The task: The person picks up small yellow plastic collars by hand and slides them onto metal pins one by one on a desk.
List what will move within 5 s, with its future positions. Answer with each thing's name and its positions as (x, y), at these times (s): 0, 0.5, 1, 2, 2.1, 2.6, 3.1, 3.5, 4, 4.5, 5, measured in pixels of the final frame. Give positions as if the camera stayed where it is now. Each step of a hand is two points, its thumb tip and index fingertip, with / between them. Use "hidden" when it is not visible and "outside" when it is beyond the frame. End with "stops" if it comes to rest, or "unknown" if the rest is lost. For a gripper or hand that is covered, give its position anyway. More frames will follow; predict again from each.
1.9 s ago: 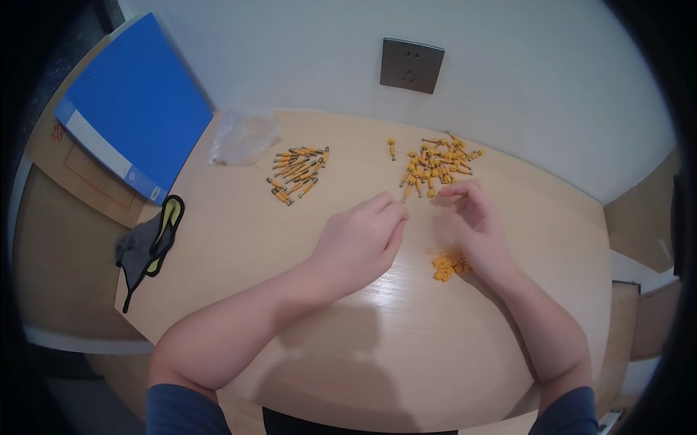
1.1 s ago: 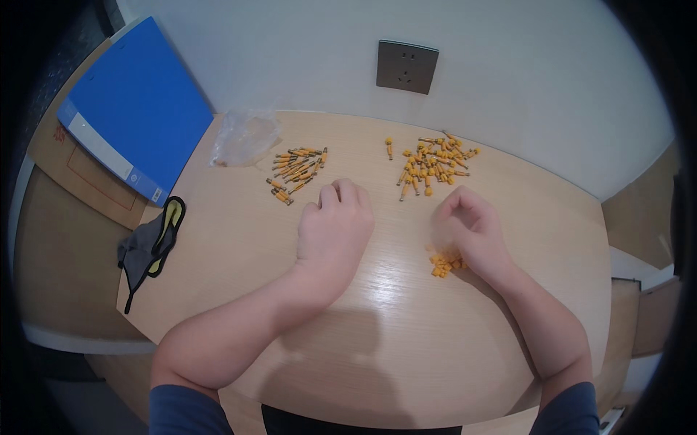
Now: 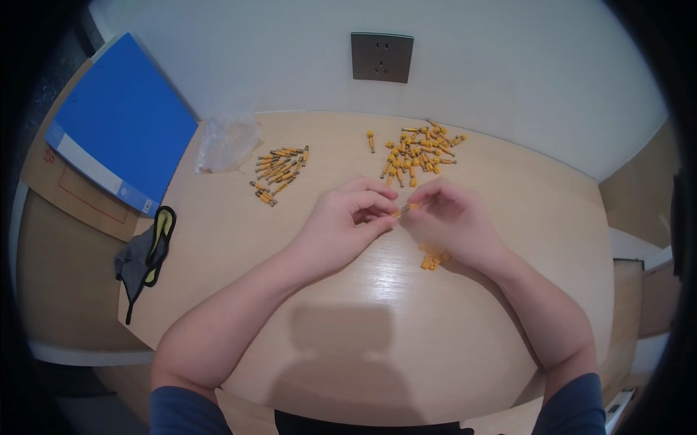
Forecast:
metal pin with yellow sleeve: (400, 212) (404, 209) (405, 213) hidden hidden hidden (414, 207) (408, 214) hidden hidden hidden
left hand: (389, 221)/(394, 211) (394, 217)/(395, 217) (393, 223)/(394, 226) (396, 231)/(399, 234) (395, 230)/(399, 232) (398, 231)/(400, 234) (395, 220)/(396, 224) (395, 225)/(396, 228) (398, 227)/(398, 228) (397, 227)/(397, 228) (400, 234)/(395, 229)
right hand: (414, 210)/(412, 204) (419, 208)/(415, 200) (415, 214)/(411, 211) (418, 229)/(415, 224) (417, 230)/(414, 223) (424, 225)/(427, 224) (428, 205)/(430, 201) (423, 199)/(427, 220) (419, 222)/(423, 223) (416, 220)/(418, 224) (418, 214)/(422, 231)

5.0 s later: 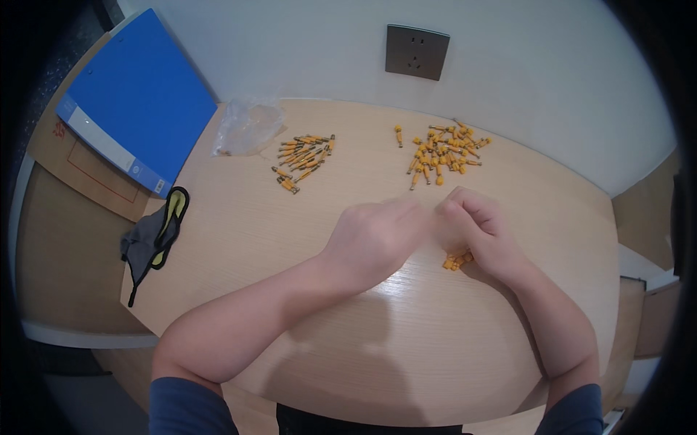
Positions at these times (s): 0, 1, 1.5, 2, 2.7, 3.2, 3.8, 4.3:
left hand: (424, 231)/(420, 226) (384, 220)/(386, 208) (299, 187)/(299, 183) (318, 186)/(318, 177) (333, 195)/(340, 176) (331, 191)/(335, 171) (413, 213)/(406, 212) (416, 220)/(415, 212)
right hand: (442, 212)/(445, 230) (454, 200)/(453, 200) (452, 204)/(456, 207) (452, 206)/(456, 210) (450, 241)/(438, 234) (443, 236)/(436, 230) (437, 216)/(435, 208) (436, 218)/(433, 207)

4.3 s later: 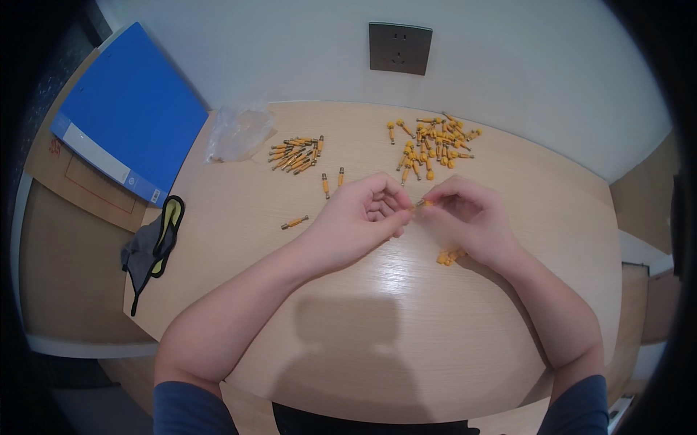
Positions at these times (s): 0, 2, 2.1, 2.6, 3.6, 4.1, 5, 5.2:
metal pin with yellow sleeve: (417, 206) (427, 209) (428, 204) (425, 208) (428, 209) (430, 200) (434, 186) (438, 178)
small yellow plastic collar: (427, 203) (434, 206) (432, 203) (429, 207) (430, 209) (434, 199) (440, 182) (432, 176)
left hand: (408, 216)/(406, 208) (409, 221)/(412, 217) (408, 218)/(411, 214) (404, 218)/(406, 211) (404, 220)/(408, 218) (402, 234)/(409, 235) (394, 213)/(401, 203) (387, 215)/(393, 209)
right hand: (427, 213)/(424, 203) (437, 210)/(439, 216) (436, 204)/(439, 213) (436, 206)/(443, 216) (434, 208)/(437, 208) (430, 213)/(442, 230) (445, 194)/(437, 177) (446, 189)/(439, 172)

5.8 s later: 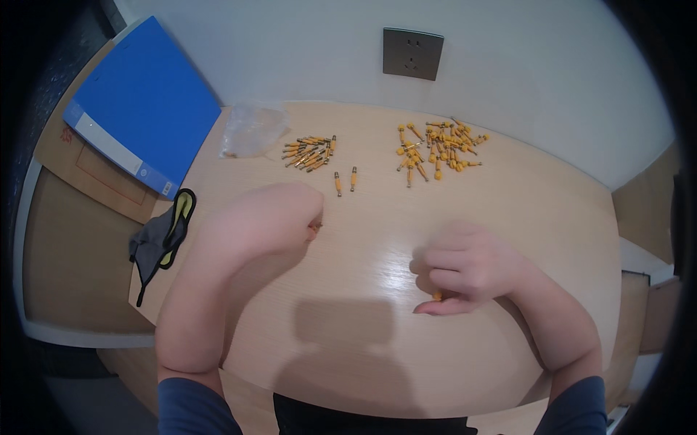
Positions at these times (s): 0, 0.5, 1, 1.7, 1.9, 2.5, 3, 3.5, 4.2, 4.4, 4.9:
metal pin with yellow sleeve: (316, 226) (422, 213) (408, 205) (420, 218) (422, 221) hidden hidden hidden hidden (427, 218) hidden
small yellow plastic collar: (438, 296) (429, 272) (429, 248) (427, 215) (430, 218) hidden hidden hidden hidden (432, 215) (430, 216)
left hand: (304, 230)/(300, 226) (416, 233)/(407, 231) (405, 217)/(397, 208) (413, 231)/(414, 224) (412, 231)/(412, 224) (410, 231)/(413, 222) (412, 231)/(411, 221) (414, 234)/(411, 223) (416, 239)/(413, 232) (416, 230)/(412, 221) (417, 229)/(412, 222)
right hand: (425, 306)/(449, 283) (413, 281)/(436, 269) (431, 227)/(433, 219) (435, 222)/(431, 214) (432, 226)/(429, 218) (431, 230)/(431, 220) (431, 232)/(432, 222) (428, 234)/(433, 226) (431, 236)/(441, 239) (430, 230)/(442, 233) (438, 222)/(442, 225)

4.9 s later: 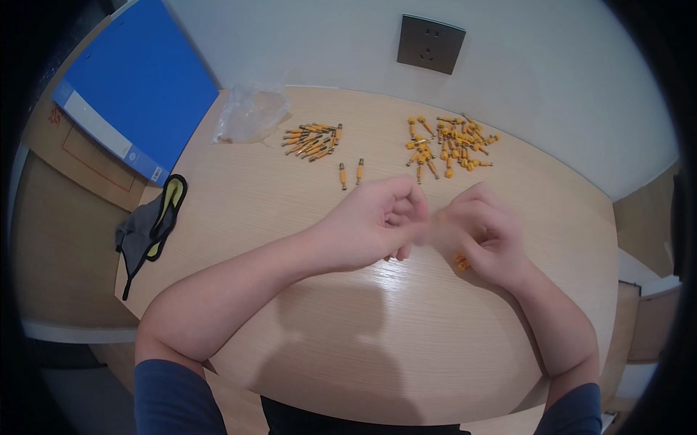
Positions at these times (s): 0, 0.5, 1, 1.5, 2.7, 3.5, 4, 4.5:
left hand: (427, 230)/(421, 222) (425, 234)/(423, 226) (425, 231)/(424, 226) (424, 234)/(424, 230) (423, 233)/(425, 212) (407, 211)/(409, 204) (363, 194)/(368, 185) (377, 208)/(387, 198)
right hand: (448, 223)/(453, 227) (445, 228)/(452, 228) (440, 234)/(450, 234) (436, 238)/(446, 237) (445, 218)/(441, 211) (467, 193)/(461, 184) (462, 233)/(462, 219) (457, 230)/(454, 214)

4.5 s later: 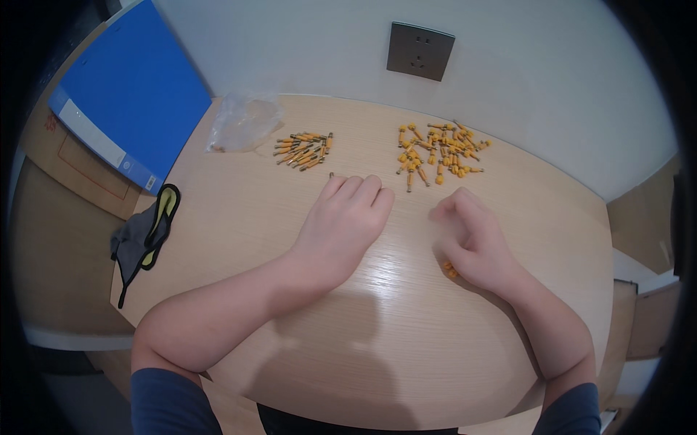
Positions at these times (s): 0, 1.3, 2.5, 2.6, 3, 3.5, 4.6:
metal pin with yellow sleeve: hidden (401, 209) (418, 222) (419, 225) (417, 227) (419, 230) hidden
left hand: (368, 216)/(378, 206) (396, 216)/(406, 201) (408, 228)/(416, 226) (409, 229)/(416, 228) (411, 235)/(413, 227) (415, 239)/(410, 236) (414, 247)/(411, 247)
right hand: (448, 236)/(445, 221) (442, 223)/(440, 215) (434, 231)/(428, 223) (433, 232)/(427, 224) (429, 236)/(428, 227) (429, 236)/(431, 229) (420, 252)/(428, 246)

